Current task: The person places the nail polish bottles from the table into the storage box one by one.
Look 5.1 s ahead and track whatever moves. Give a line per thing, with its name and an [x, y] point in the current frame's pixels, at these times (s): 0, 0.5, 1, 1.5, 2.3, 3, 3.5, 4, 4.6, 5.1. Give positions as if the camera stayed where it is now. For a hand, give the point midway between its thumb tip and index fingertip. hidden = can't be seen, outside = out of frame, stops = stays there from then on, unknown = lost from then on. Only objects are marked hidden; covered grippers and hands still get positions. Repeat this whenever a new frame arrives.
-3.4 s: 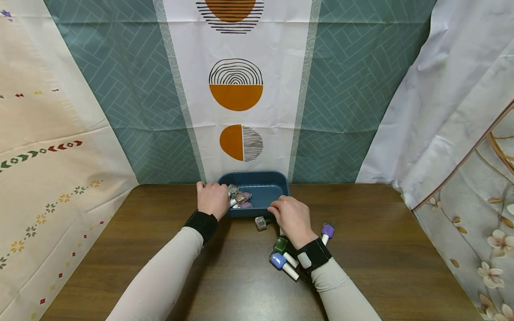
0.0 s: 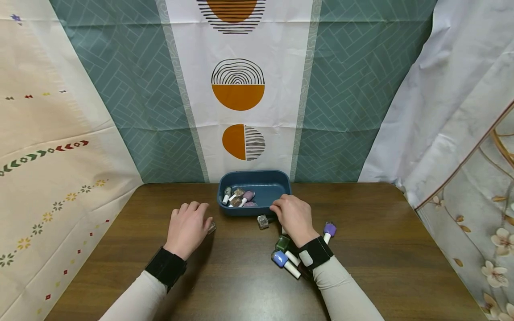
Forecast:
pale gold glitter nail polish bottle: [211, 229] [211, 229] [211, 229] [207, 228] [207, 227] [208, 224] [210, 220] [216, 213] [226, 202] [231, 194]
left hand: [206, 213] [202, 224] [199, 232] [199, 234] [198, 236] [200, 231] [202, 228] [207, 221] [217, 210] [222, 201]

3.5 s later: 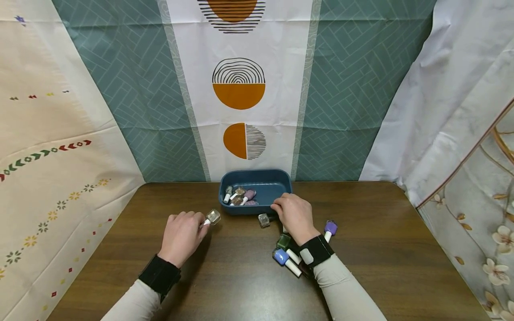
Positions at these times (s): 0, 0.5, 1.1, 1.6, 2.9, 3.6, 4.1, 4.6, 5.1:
pale gold glitter nail polish bottle: [211, 218] [218, 212] [227, 201] [232, 192] stops
left hand: [203, 227] [209, 220] [218, 208] [223, 200] [228, 195] stops

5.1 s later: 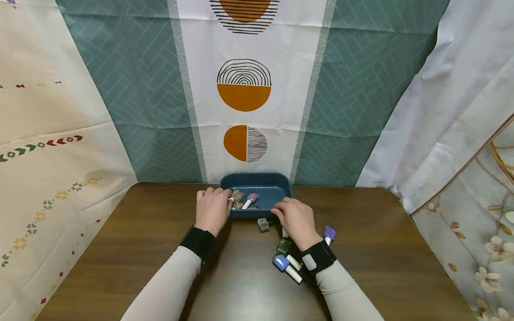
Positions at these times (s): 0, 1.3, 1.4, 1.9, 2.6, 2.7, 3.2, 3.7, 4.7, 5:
left hand: [229, 200] [232, 210] [232, 210] [235, 209] stops
right hand: [271, 212] [270, 211] [270, 211] [270, 211] [272, 212] [272, 211] [294, 211] [330, 230] [328, 249] [330, 246]

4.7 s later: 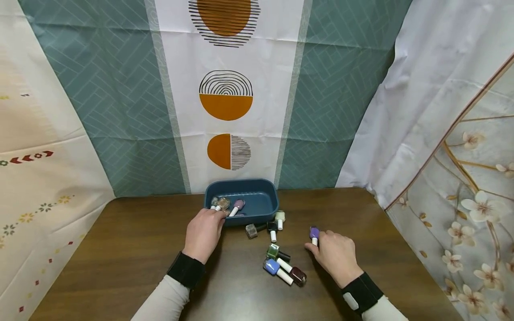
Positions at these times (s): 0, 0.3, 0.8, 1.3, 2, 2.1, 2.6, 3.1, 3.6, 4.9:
purple nail polish bottle: [314, 235] [315, 235] [314, 235] [314, 235] [314, 235] [314, 236] [314, 236] [312, 233] [307, 225] [283, 207]
right hand: [313, 249] [315, 246] [320, 246] [320, 245] [319, 244] [320, 245] [320, 245] [318, 241] [313, 233] [289, 213]

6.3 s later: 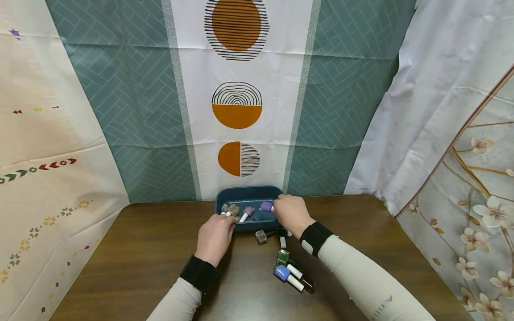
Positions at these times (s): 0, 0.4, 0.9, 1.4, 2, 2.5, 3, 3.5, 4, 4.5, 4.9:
purple nail polish bottle: [268, 207] [266, 208] [263, 213] stops
right hand: [272, 211] [270, 211] [267, 214] [268, 215] [268, 215] [267, 216] [267, 218] [267, 218] [266, 218] [261, 211] [261, 207]

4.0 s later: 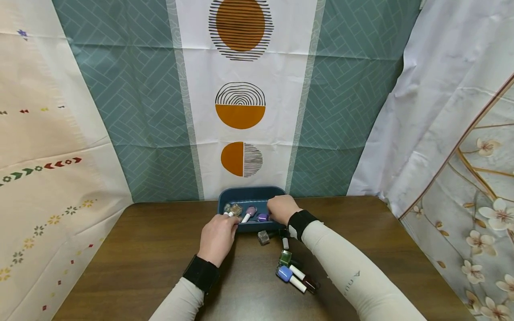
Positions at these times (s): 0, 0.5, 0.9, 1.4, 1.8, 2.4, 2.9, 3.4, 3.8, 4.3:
right hand: [268, 218] [264, 212] [264, 207] [268, 212] [278, 216] [288, 219] [294, 228] [295, 233] stops

